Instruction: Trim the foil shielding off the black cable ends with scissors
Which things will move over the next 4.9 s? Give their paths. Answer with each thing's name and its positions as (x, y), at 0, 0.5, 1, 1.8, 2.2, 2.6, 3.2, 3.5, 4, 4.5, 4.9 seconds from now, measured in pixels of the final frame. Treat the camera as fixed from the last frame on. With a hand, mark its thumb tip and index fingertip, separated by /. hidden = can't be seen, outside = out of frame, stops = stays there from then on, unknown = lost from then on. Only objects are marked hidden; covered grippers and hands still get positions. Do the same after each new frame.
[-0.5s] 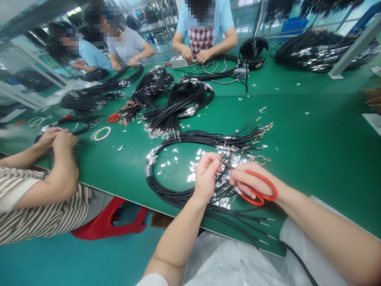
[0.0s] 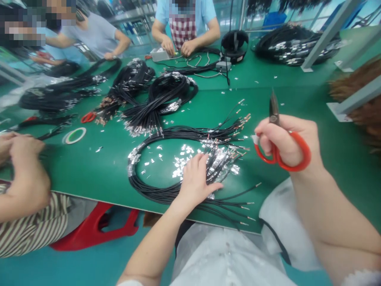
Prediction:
red-handled scissors: (279, 139) (280, 142) (287, 134) (277, 137) (257, 129) (242, 140) (240, 140) (240, 151) (236, 144) (235, 146) (232, 150)
looped bundle of black cables: (164, 193) (168, 194) (167, 188) (174, 188) (162, 191) (164, 190) (155, 186) (164, 187) stops
left hand: (222, 183)/(210, 156) (219, 176)/(216, 175) (202, 144)/(196, 142) (231, 183)/(232, 186) (228, 158)/(223, 162) (226, 173)/(225, 151) (194, 151)/(197, 166) (226, 155)/(229, 152) (225, 152)/(218, 152) stops
right hand: (260, 125)/(261, 136) (257, 131)/(264, 143) (269, 122)/(273, 134) (257, 125)/(261, 136) (244, 128)/(248, 116) (232, 139)/(235, 132) (230, 137)/(233, 134) (228, 148)/(229, 146) (224, 143)/(230, 135) (223, 144)/(229, 136) (221, 143)/(229, 142)

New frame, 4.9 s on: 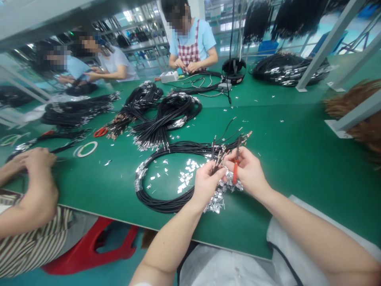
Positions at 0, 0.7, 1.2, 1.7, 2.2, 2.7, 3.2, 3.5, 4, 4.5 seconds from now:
red-handled scissors: (236, 167) (234, 178) (235, 178) (237, 168) (238, 170) (239, 170) (239, 171) (239, 169) (238, 166) (231, 177)
left hand: (226, 167)/(222, 171) (213, 160)/(212, 165) (217, 165)/(212, 169) (224, 167)/(218, 171) (227, 170)/(218, 172) (227, 170)/(218, 174) (226, 174)/(225, 177) (226, 169)/(218, 169) (226, 172)/(223, 175) (221, 165)/(217, 161)
right hand: (224, 161)/(232, 159) (220, 177)/(224, 172) (220, 175)/(224, 169) (222, 163)/(229, 159) (223, 164)/(231, 161) (224, 165)/(232, 160) (223, 166)/(234, 163) (224, 163)/(235, 162) (226, 159)/(236, 160) (216, 172)/(229, 172)

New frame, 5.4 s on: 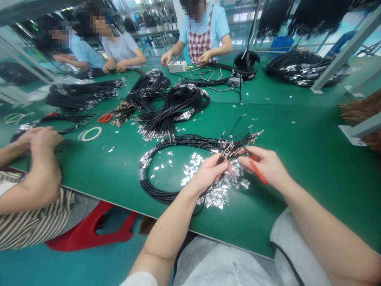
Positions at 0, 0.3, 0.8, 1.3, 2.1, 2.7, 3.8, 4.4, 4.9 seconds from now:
red-handled scissors: (255, 167) (243, 180) (243, 179) (254, 161) (255, 160) (251, 166) (241, 179) (247, 176) (258, 172)
left hand: (231, 162)/(228, 166) (218, 153)/(216, 157) (218, 156)/(218, 161) (226, 158)/(228, 159) (233, 164)/(228, 164) (234, 165)/(229, 166) (226, 159)/(224, 166) (220, 155)/(219, 161) (234, 168)/(230, 175)
right hand: (238, 160)/(239, 157) (224, 180)/(230, 182) (228, 169)/(223, 181) (239, 157)/(246, 151) (239, 156)/(246, 149) (234, 160)/(243, 157) (225, 174)/(227, 164) (229, 174)/(232, 165) (235, 165)/(243, 162)

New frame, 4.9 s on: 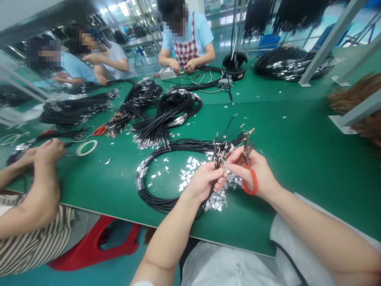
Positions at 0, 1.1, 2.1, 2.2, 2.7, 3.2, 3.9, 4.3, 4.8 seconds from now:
red-handled scissors: (248, 171) (244, 167) (228, 177) (229, 176) (246, 171) (234, 182) (246, 157) (242, 160) (240, 161)
left hand: (226, 169)/(224, 176) (227, 169)/(224, 172) (221, 162)/(217, 166) (220, 161)/(218, 164) (216, 159)/(213, 162) (207, 154)/(207, 160) (221, 161)/(220, 164) (228, 165)/(224, 166) (224, 164)/(219, 165)
right hand: (226, 166)/(233, 162) (230, 157)/(237, 159) (217, 173)/(226, 170) (218, 171)/(226, 169) (225, 167)/(234, 163) (214, 180)/(226, 187) (227, 158)/(234, 151) stops

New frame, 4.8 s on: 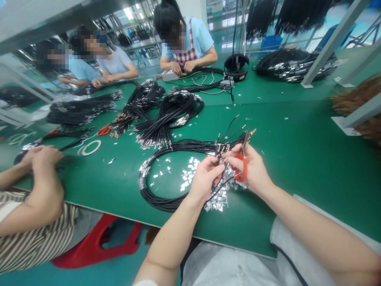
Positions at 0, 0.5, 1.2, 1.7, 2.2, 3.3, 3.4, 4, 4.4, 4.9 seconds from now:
red-handled scissors: (242, 161) (239, 166) (234, 175) (235, 173) (243, 169) (240, 169) (241, 169) (233, 174) (229, 178) (229, 173)
left hand: (226, 164)/(221, 165) (227, 166)/(219, 168) (218, 159)/(214, 161) (214, 158)/(211, 160) (226, 166)/(221, 167) (226, 165)/(219, 167) (226, 165)/(220, 167) (222, 162)/(220, 162) (222, 160)/(219, 159) (223, 161)/(222, 163)
right hand: (227, 158)/(235, 152) (224, 161)/(232, 158) (221, 173)/(223, 163) (222, 169)/(225, 162) (225, 161)/(230, 160) (224, 162)/(235, 159) (225, 161)/(236, 159) (217, 169)/(226, 164) (214, 177)/(224, 170) (220, 167)/(225, 165)

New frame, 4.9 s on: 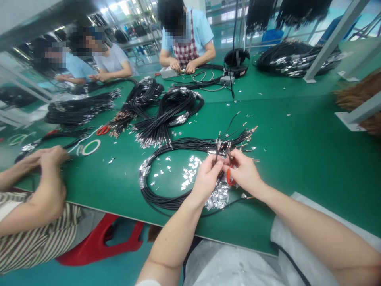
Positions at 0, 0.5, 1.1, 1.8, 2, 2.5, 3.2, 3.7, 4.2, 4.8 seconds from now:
red-handled scissors: (230, 172) (238, 182) (241, 177) (253, 151) (253, 157) (250, 157) (241, 167) (241, 172) (250, 163) (248, 166)
left hand: (224, 160)/(223, 162) (213, 154)/(208, 157) (215, 156)/(213, 158) (234, 162)/(232, 162) (237, 163)/(235, 170) (234, 158)/(228, 161) (223, 154)/(221, 159) (221, 155)/(220, 161) (232, 162)/(227, 166) (227, 159)/(224, 163)
right hand: (221, 166)/(227, 164) (218, 178)/(227, 187) (223, 169)/(229, 180) (237, 149)/(245, 144) (237, 156)/(245, 150) (233, 151)/(242, 145) (227, 167)/(231, 158) (227, 165)/(230, 160) (230, 154)/(237, 152) (228, 158)/(234, 154)

